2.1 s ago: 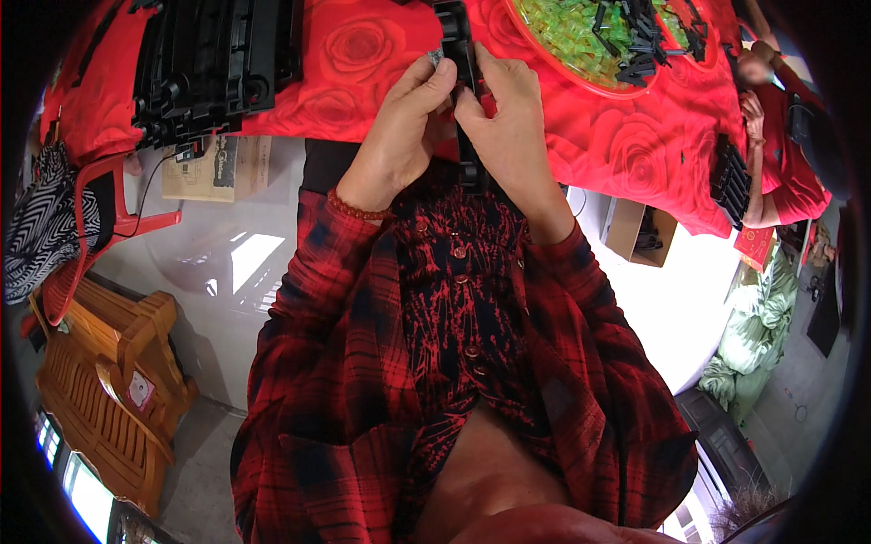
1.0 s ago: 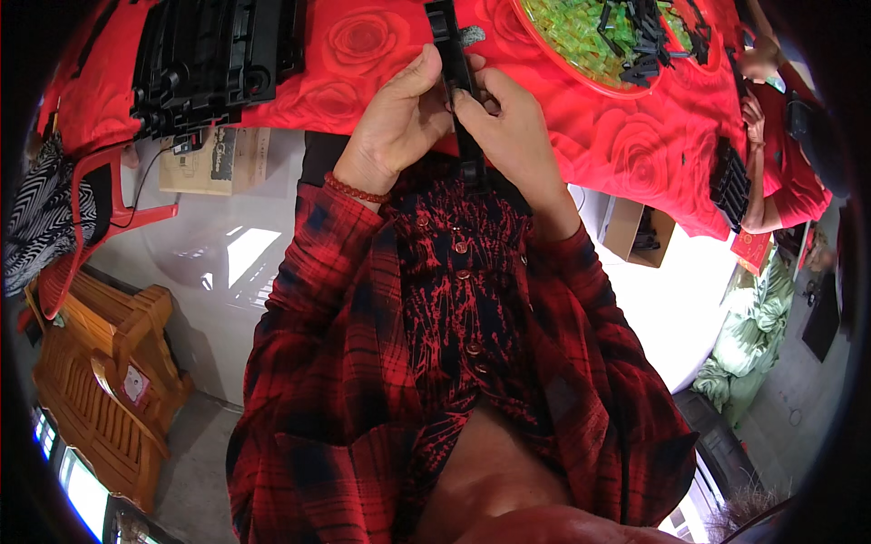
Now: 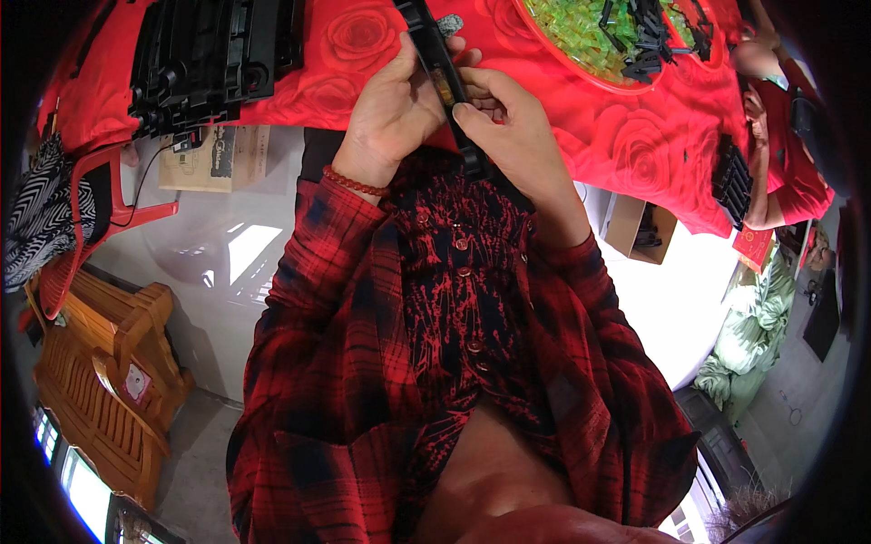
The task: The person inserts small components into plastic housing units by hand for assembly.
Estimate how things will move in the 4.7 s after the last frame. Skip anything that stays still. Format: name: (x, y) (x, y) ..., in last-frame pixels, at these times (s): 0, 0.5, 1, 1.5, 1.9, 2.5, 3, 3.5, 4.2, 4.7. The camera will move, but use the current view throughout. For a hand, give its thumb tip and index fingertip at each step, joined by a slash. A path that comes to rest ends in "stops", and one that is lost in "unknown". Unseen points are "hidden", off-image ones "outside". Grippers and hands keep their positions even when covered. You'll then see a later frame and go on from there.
long black plastic housing with level vial: (445, 84) (452, 93) (452, 95) (441, 86) (449, 59) (527, 109) (520, 82) (519, 91) (505, 80) (508, 83)
left hand: (397, 37)/(449, 32) (404, 38)/(466, 41) (411, 40)/(471, 51) (394, 26)/(449, 26) (384, 21)/(435, 11) (451, 67)/(496, 79) (469, 79)/(509, 76) (484, 88)/(515, 76) (479, 100)/(506, 70) (468, 84)/(506, 73)
right hand: (458, 106)/(455, 79) (459, 113)/(459, 97) (452, 115)/(458, 98) (484, 98)/(459, 74) (466, 117)/(467, 76) (567, 103)/(550, 75) (543, 72)/(585, 0) (562, 96)/(596, 16) (563, 80)/(560, 45) (571, 84)/(565, 49)

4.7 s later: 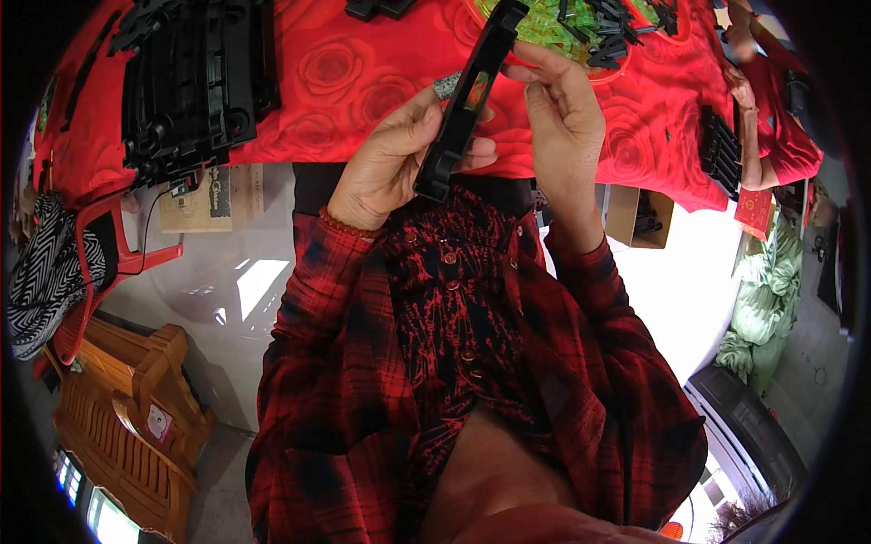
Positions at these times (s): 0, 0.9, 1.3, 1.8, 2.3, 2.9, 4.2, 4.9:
long black plastic housing with level vial: (472, 95) (442, 65) (421, 54) (438, 74) (448, 71) (449, 77) (436, 36) (442, 43)
small black plastic strip: hidden hidden hidden hidden hidden hidden (463, 34) (468, 70)
left hand: (432, 103)/(472, 85) (355, 61)/(429, 64) (390, 30)/(441, 60) (412, 48)/(459, 58) (427, 53)/(466, 56) (437, 77)/(466, 61) (454, 43)/(454, 20) (465, 59)/(459, 34)
right hand: (535, 85)/(523, 51) (501, 119)/(518, 95) (521, 84)/(529, 66) (613, 24)/(614, 13) (553, 6)/(575, 9) (554, 5)/(569, 5) (489, 77)/(472, 51) (469, 42)/(472, 42)

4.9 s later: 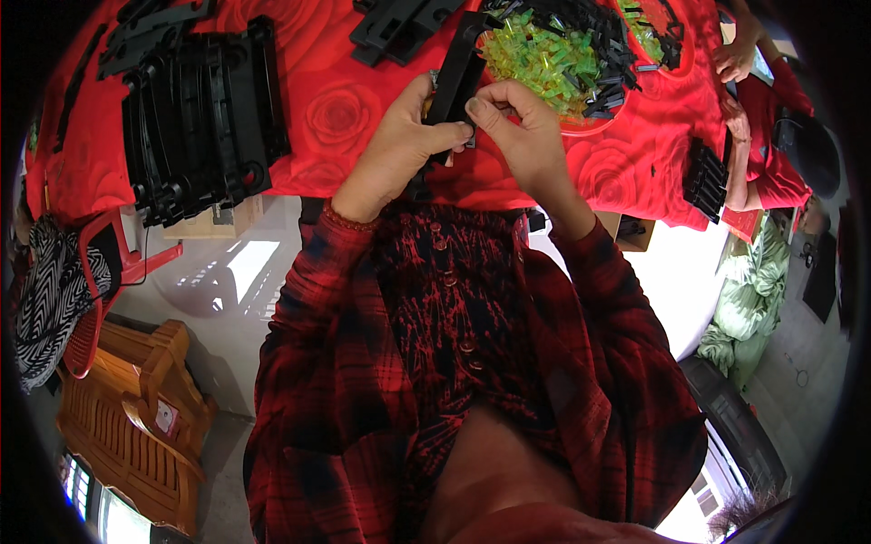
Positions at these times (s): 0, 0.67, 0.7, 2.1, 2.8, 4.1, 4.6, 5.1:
long black plastic housing with level vial: (448, 103) (446, 110) (446, 110) (452, 114) (453, 121) (460, 131) stops
small black plastic strip: (471, 132) (506, 115) (505, 115) hidden (449, 123) hidden hidden hidden
left hand: (469, 126)/(464, 90) (447, 100)/(471, 92) (447, 100)/(471, 91) (432, 91)/(467, 97) (438, 97)/(464, 104) (459, 120)/(474, 121) (468, 128)/(474, 123) (442, 118)/(464, 116)
right hand: (474, 105)/(476, 100) (512, 85)/(492, 87) (510, 88)/(490, 89) (490, 94)/(482, 79) (459, 99)/(460, 96) (463, 105)/(468, 104) (472, 109)/(471, 93) (465, 118)/(463, 94)

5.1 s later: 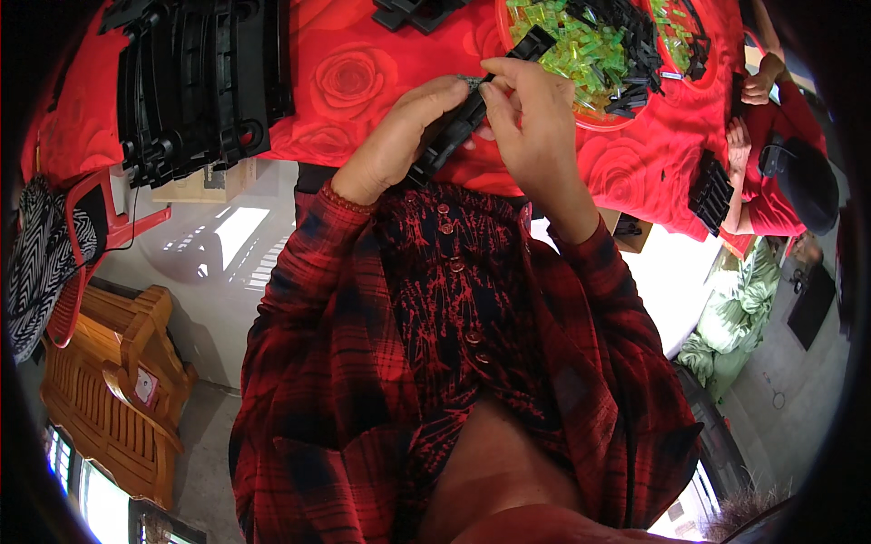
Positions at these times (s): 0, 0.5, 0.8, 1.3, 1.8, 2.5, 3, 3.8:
long black plastic housing with level vial: (475, 106) (465, 90) (460, 87) (449, 83) (446, 87) (444, 79) (450, 84) (442, 89)
small black plastic strip: hidden (459, 138) (473, 129) (488, 103) hidden hidden hidden (482, 98)
left hand: (461, 93)/(483, 94) (456, 74)/(485, 73) (458, 88)/(473, 82) (446, 81)/(459, 80) (422, 67)/(458, 63) (421, 71)/(446, 58) (429, 78)/(445, 58) (408, 61)/(453, 56)
right hand: (487, 96)/(488, 71) (476, 128)/(476, 115) (490, 121)/(488, 100) (509, 92)/(503, 81) (442, 92)/(458, 70) (438, 77)/(451, 71) (437, 75)/(458, 77) (499, 81)/(500, 62)

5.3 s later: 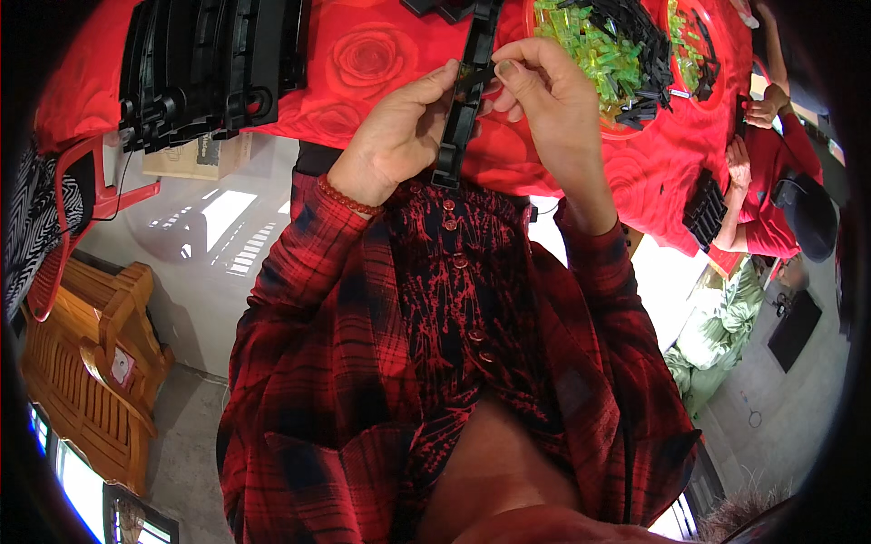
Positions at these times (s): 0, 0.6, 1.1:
right hand: (504, 65)/(497, 61) (500, 65)/(500, 61) (483, 70)/(486, 71)

